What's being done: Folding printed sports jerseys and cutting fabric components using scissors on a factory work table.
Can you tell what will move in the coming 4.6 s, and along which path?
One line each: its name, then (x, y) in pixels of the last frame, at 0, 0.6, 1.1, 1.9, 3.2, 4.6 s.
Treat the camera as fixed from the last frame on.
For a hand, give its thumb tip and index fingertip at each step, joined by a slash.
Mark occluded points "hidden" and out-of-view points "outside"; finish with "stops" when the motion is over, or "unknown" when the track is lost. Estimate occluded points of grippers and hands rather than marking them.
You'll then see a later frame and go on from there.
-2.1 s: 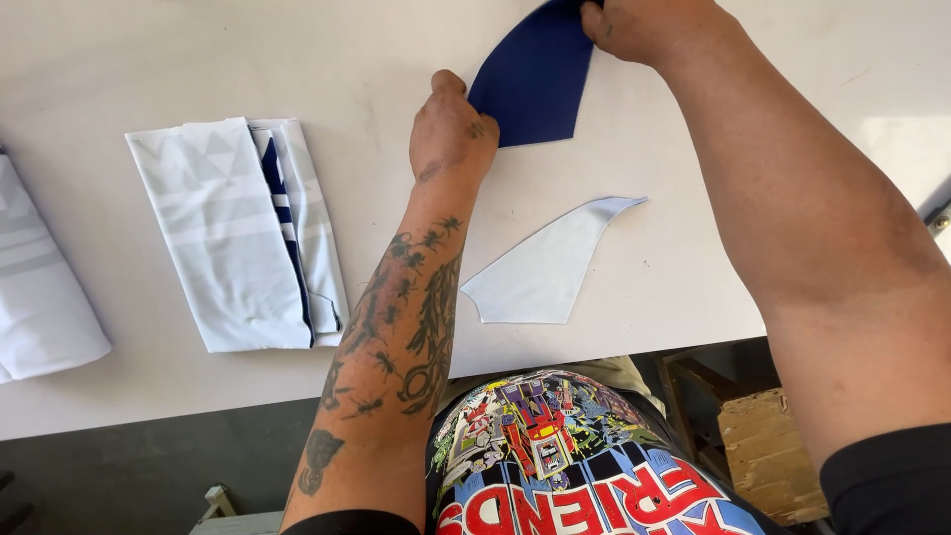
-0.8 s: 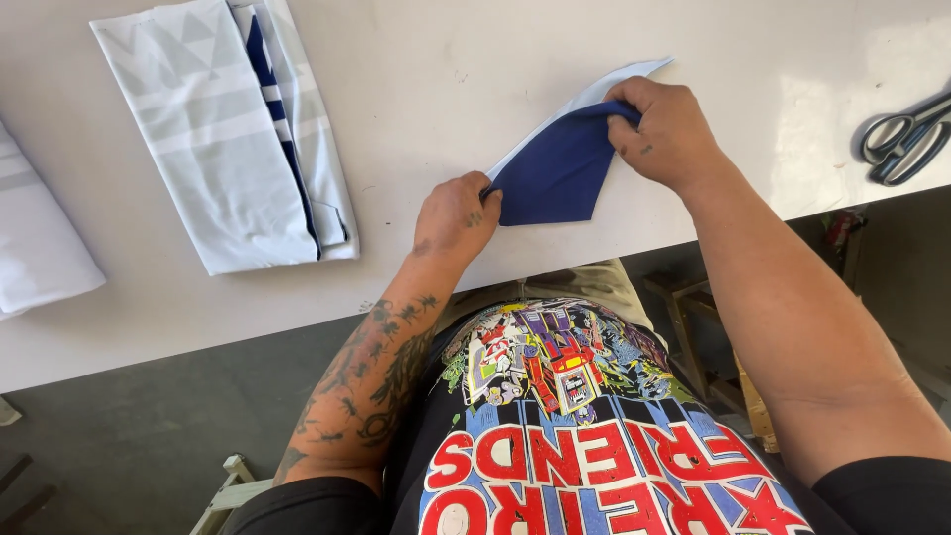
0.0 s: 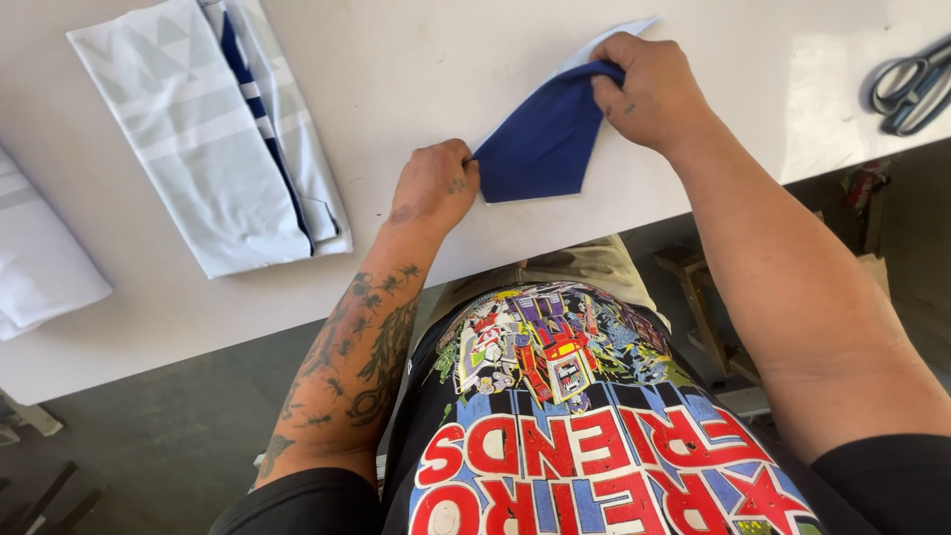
small navy fabric piece: (541, 143) (543, 143) (546, 143) (547, 135) (562, 77) (562, 77)
black-handled tailor scissors: (915, 85) (915, 85) (915, 85) (915, 85) (915, 85) (610, 228)
left hand: (466, 163)/(464, 181) (462, 167)/(468, 183) (466, 170)/(467, 186) (507, 210)/(524, 194) (554, 199)/(559, 150) (526, 216)/(523, 156)
right hand: (603, 81)/(593, 75) (605, 85)/(590, 79) (608, 84)/(590, 81) (603, 81)/(588, 74) outside (598, 283)/(612, 258)

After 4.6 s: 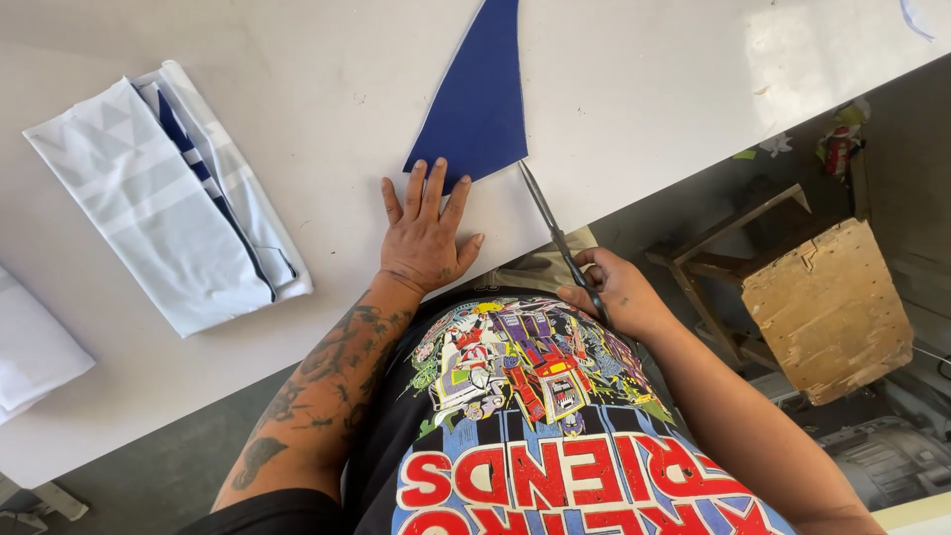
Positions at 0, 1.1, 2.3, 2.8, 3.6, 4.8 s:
black-handled tailor scissors: (559, 238) (552, 216) (542, 190) (539, 182) (530, 147) (678, 79)
left hand: (480, 237)/(467, 180) (482, 236)/(473, 182) (483, 239)/(479, 185) (484, 243)/(480, 188) (487, 246)/(487, 189) (482, 243)/(476, 191)
right hand: (556, 293)/(571, 266) (532, 259)/(560, 236) (528, 233)/(559, 220) (530, 228)/(558, 216) (515, 195)/(550, 184) (689, 141)/(690, 136)

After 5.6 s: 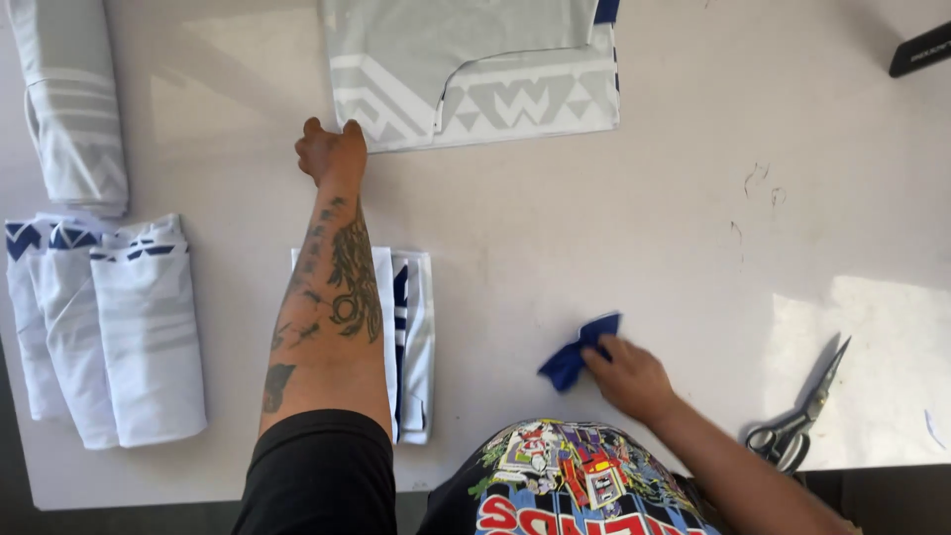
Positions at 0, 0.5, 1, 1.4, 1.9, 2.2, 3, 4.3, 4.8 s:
small navy fabric piece: (580, 351) (500, 10) hidden hidden hidden hidden hidden hidden hidden
SALAS 13 jersey back panel: (404, 342) (404, 342) (404, 342) (371, 335) (313, 378) (333, 362) (422, 339) hidden (439, 305)
folded pale patterned jersey panel: (475, 71) (462, 64) hidden hidden hidden hidden hidden (575, 154) (575, 154)
left hand: (349, 128)/(318, 126) (356, 78)/(362, 68) unknown
right hand: (590, 365)/(586, 344) (540, 102)/(559, 22) (679, 363)/(692, 334) (687, 383)/(696, 356) (525, 400)/(521, 380) (418, 386)/(434, 378) (630, 360)/(636, 362) unknown

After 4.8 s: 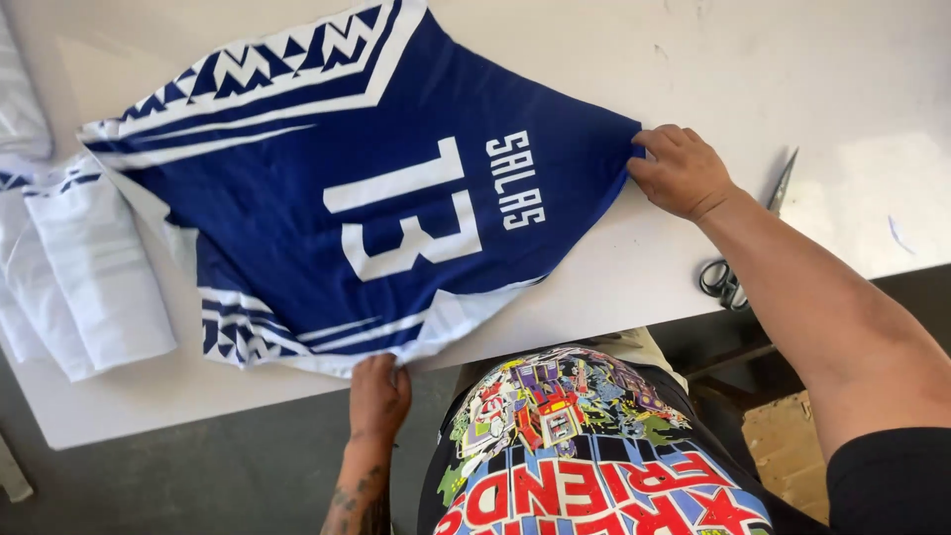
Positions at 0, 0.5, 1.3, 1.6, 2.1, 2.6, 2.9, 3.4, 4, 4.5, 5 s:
black-handled tailor scissors: (750, 245) (750, 245) (774, 226) (766, 277) (714, 271) (708, 261) (706, 259) (700, 258) (682, 259) (670, 248) (658, 233)
SALAS 13 jersey back panel: (364, 186) (385, 210) (428, 191) stops
left hand: (399, 373)/(395, 363) (322, 299)/(283, 288) (572, 268)/(576, 245) (590, 224)/(592, 180) (599, 239)/(609, 174) stops
right hand: (637, 167)/(643, 170) (671, 196)/(674, 180) (751, 280)/(769, 253) (745, 321)/(744, 308) (702, 319)/(704, 295) (691, 311)/(705, 290) (690, 312)/(705, 294) (680, 314)/(699, 296) (655, 314)/(677, 300) (632, 305)/(657, 297) (608, 286)/(635, 287)

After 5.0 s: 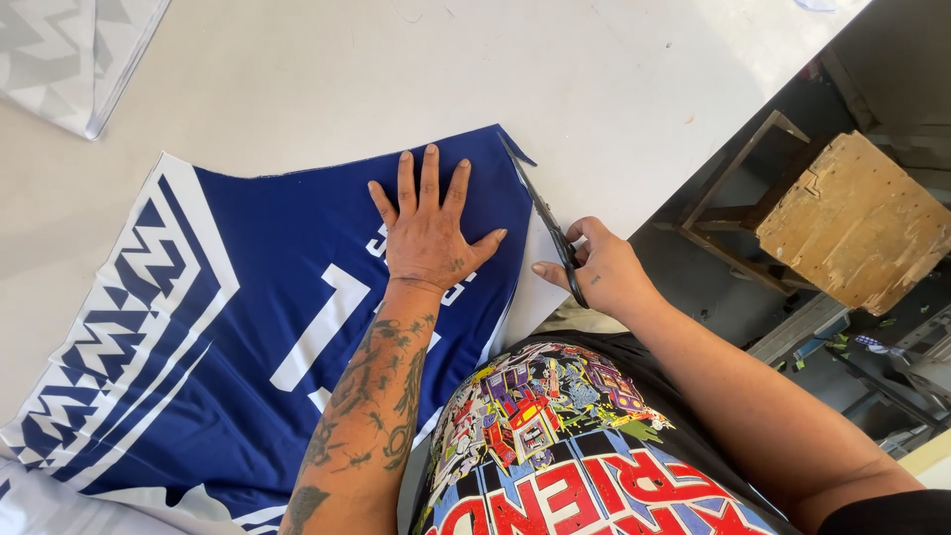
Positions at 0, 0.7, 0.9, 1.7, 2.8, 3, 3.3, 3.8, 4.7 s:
black-handled tailor scissors: (547, 217) (529, 212) (593, 180) hidden (717, 10) stops
SALAS 13 jersey back panel: (290, 330) (290, 330) (290, 330) (290, 330) (357, 322) (312, 325) (267, 292) (303, 247) (303, 247)
folded pale patterned jersey panel: (77, 59) (77, 59) (77, 59) (77, 59) (77, 59) (77, 59) (77, 59) (77, 59) (110, 291)
left hand: (499, 233)/(466, 163) (500, 231)/(465, 162) (499, 230)/(467, 160) (303, 385)/(252, 412) (385, 528)/(391, 511) outside (122, 499)/(94, 518) (170, 375)/(154, 384) (215, 336)/(154, 328)
right hand: (542, 270)/(571, 243) (514, 260)/(546, 239) (587, 219)/(602, 202) (576, 105)/(589, 49) (589, 301)/(585, 293) (536, 220)/(513, 213) (235, 103)/(157, 37) (382, 1)/outside (284, 167)/(269, 86)

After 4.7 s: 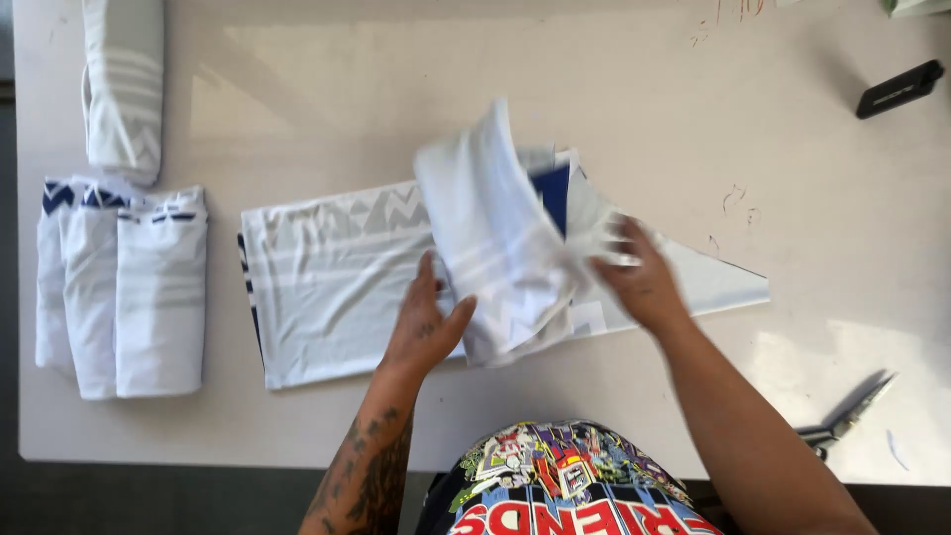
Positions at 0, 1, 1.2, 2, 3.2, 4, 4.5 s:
SALAS 13 jersey back panel: (401, 290) (380, 293) (361, 292) (278, 304) hidden (95, 316) (95, 316)
tied pale jersey roll: (125, 89) (125, 89) (125, 89) (125, 89) (125, 89) (527, 260) (576, 334)
left hand: (470, 299)/(426, 255) (430, 346)/(423, 313) (501, 348)/(457, 317) (257, 334)/(217, 331) (125, 139)/(18, 115) (483, 344)/(453, 285) (506, 404)/(510, 380)
right hand: (594, 261)/(623, 222) (645, 404)/(650, 378) (653, 408)/(664, 377) (667, 381)/(676, 362) (444, 280)/(444, 239) (536, 313)/(530, 287) (670, 407)/(665, 375)

